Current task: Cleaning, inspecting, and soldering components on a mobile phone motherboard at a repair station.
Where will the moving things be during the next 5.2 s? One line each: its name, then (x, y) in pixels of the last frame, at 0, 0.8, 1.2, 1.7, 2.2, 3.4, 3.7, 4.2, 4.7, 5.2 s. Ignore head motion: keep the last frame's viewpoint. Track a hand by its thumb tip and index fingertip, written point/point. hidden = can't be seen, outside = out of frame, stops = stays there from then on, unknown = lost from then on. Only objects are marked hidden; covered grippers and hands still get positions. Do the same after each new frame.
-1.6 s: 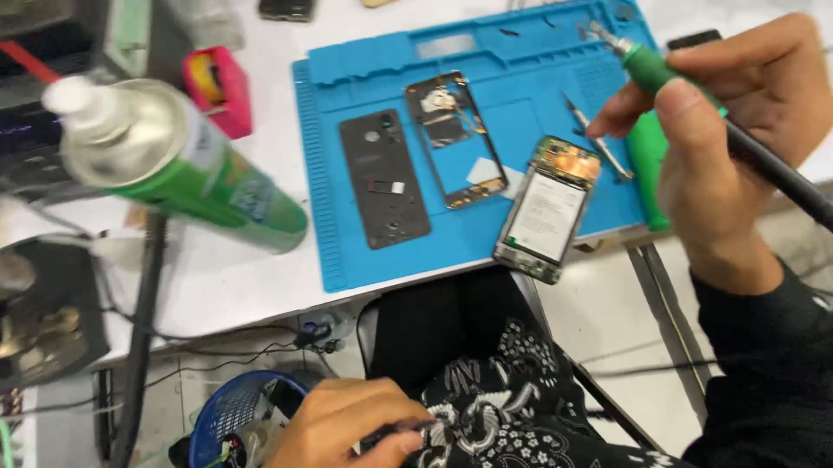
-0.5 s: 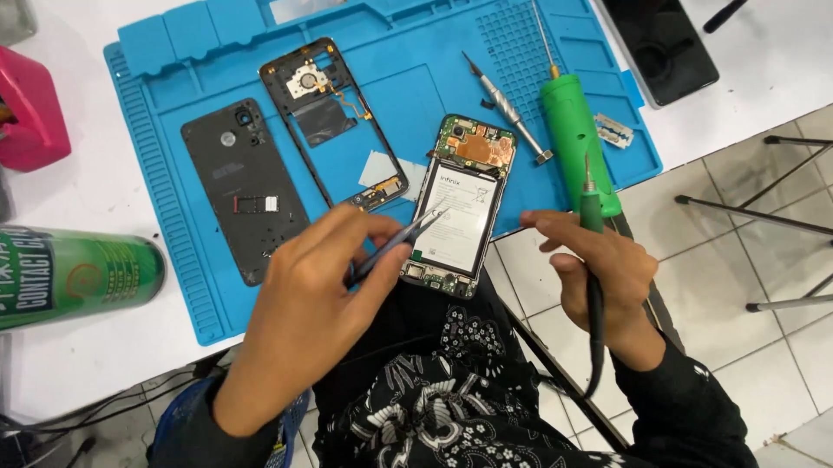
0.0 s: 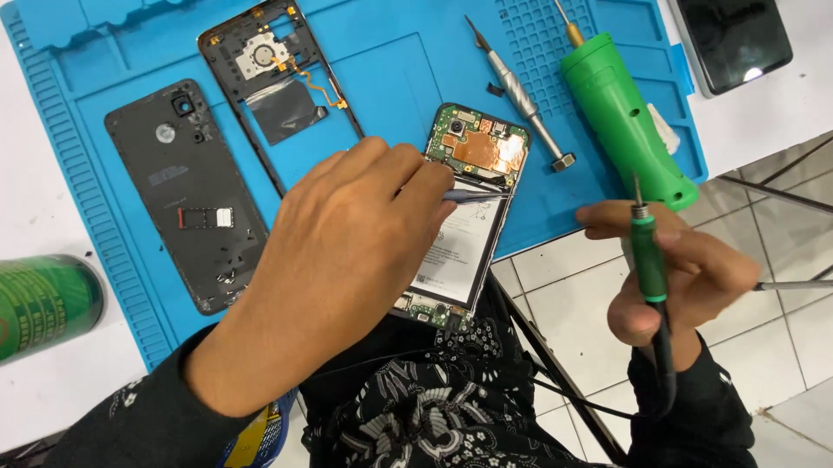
soldering iron with green grip: (651, 279) (612, 258) (612, 256) (642, 262) (628, 254) (606, 251) stops
left hand: (444, 204)/(423, 209) (428, 185)/(427, 188) (428, 185)/(426, 188) (446, 192)/(449, 170) (450, 206)/(439, 185) (445, 205)/(422, 203) stops
right hand: (636, 327)/(668, 234) (561, 243)/(572, 222) (564, 239)/(576, 218) (598, 244)/(608, 225) (582, 241)/(591, 220) (559, 235)/(571, 215) (557, 233)/(569, 214) stops

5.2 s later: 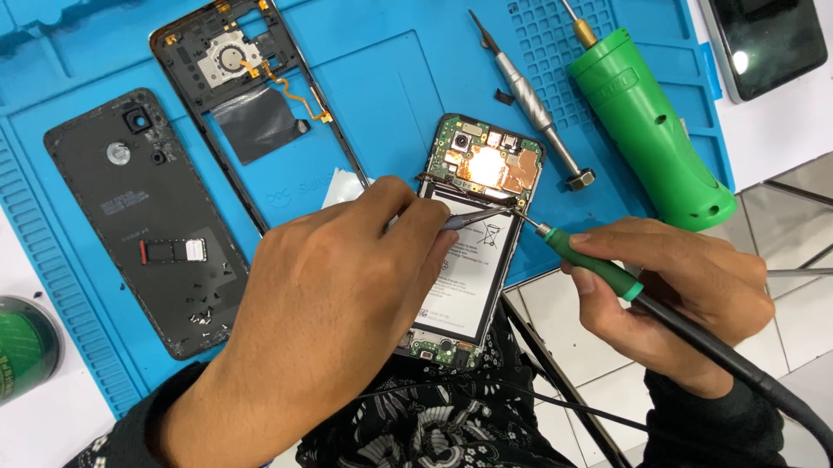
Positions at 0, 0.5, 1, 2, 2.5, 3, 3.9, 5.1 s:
right hand: (569, 261)/(587, 242) (572, 260)/(586, 243) (566, 269)/(580, 246) (577, 276)/(593, 253) (576, 265)/(589, 247) stops

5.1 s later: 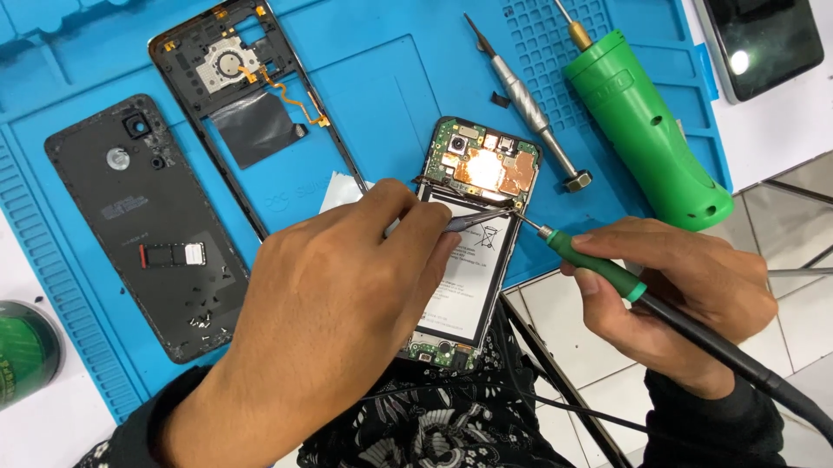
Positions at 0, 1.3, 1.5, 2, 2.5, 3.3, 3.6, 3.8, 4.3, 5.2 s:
left hand: (449, 245)/(432, 230) (444, 238)/(426, 236) (444, 240)/(428, 233) (444, 237)/(423, 238) (448, 244)/(423, 240) (440, 236)/(418, 249) (445, 242)/(420, 244) (445, 243)/(422, 240) (444, 239)/(419, 236) (442, 237)/(423, 232)

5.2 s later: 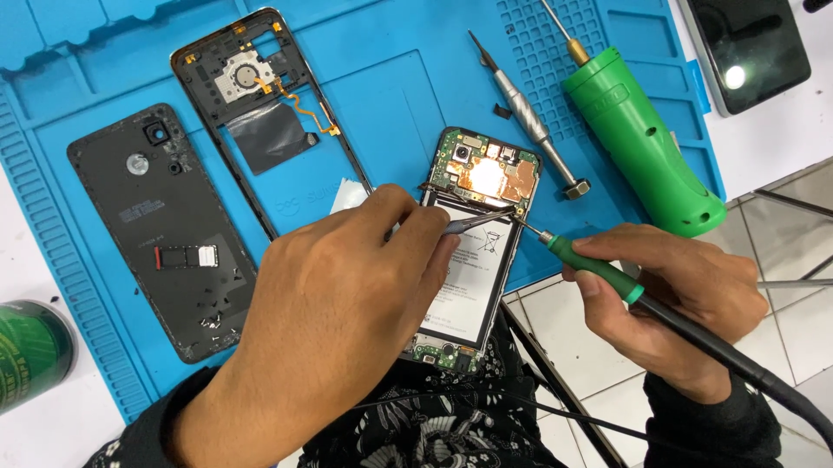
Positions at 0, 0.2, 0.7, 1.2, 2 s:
soldering iron with green grip: (627, 289) (631, 293) (692, 317) (694, 322) outside
metal tweezers: (454, 227) (453, 228) (348, 271) (5, 412) outside
left hand: (446, 241)/(428, 236) (445, 242)/(427, 240) (329, 296)/(346, 247) (67, 387)/(6, 378) outside
right hand: (573, 266)/(584, 245) (575, 269)/(587, 249) (651, 293)/(666, 261) (666, 304)/(672, 264) outside

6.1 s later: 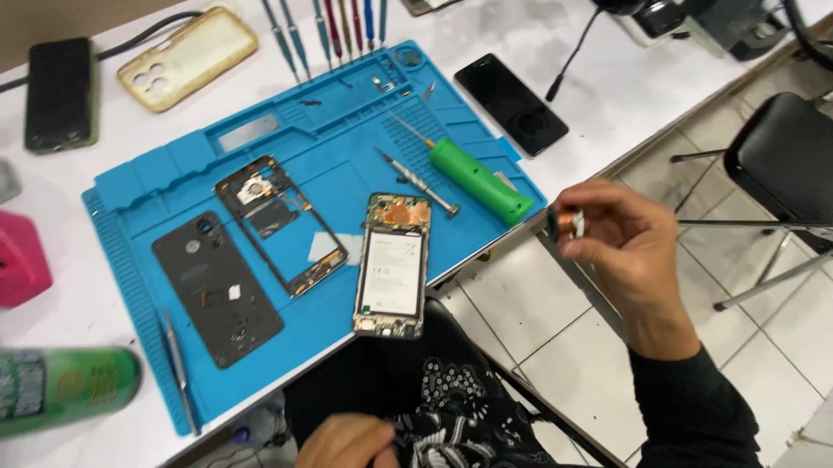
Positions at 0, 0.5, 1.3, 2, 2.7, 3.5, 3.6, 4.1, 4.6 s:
small spool of copper wire: (565, 224) (359, 387) (317, 392) (302, 405) (281, 415) (294, 424) (295, 426) (290, 428) (278, 423)
left hand: (384, 436)/(394, 427) (356, 429)/(318, 388) (320, 403)/(299, 373) (322, 417)/(300, 382) (302, 419)/(281, 397) (340, 374)/(341, 373) (340, 374)/(339, 369) (322, 374)/(323, 372) (308, 372)/(309, 370)
right hand: (555, 251)/(565, 201) (365, 430)/(353, 348) (352, 367)/(338, 350) (312, 396)/(298, 379) (316, 356)/(329, 364) (340, 357)/(344, 361) (342, 355)/(344, 360) (454, 93)/(439, 98) (435, 90)/(437, 94)

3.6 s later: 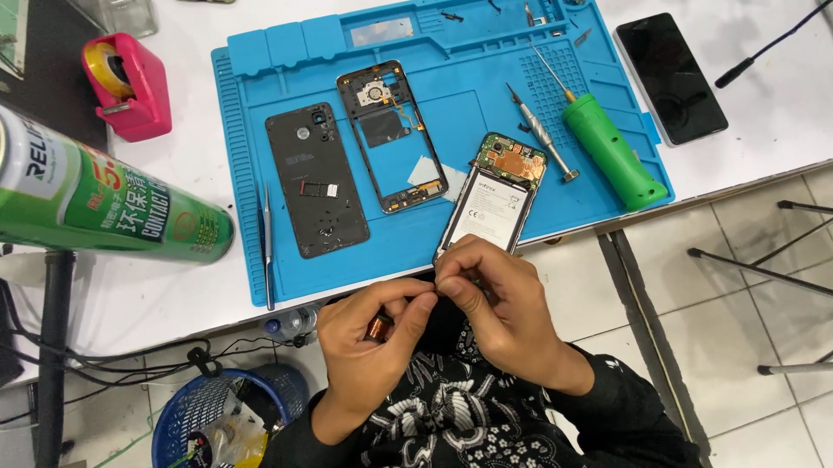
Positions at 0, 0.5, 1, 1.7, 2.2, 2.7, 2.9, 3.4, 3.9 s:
small spool of copper wire: (377, 329) (364, 330) (352, 323) hidden hidden hidden hidden hidden hidden
small scalpel blade: (583, 38) (583, 38) hidden hidden (341, 292) stops
left hand: (431, 296)/(430, 291) (404, 292)/(404, 290) (389, 286)/(389, 284) (330, 300)/(333, 298) (328, 305)/(328, 313) stops
right hand: (445, 278)/(441, 284) (619, 43)/(600, 44) (588, 37)/(588, 43) (580, 201)/(568, 224) (360, 301)/(346, 295) (352, 292)/(347, 291) stops

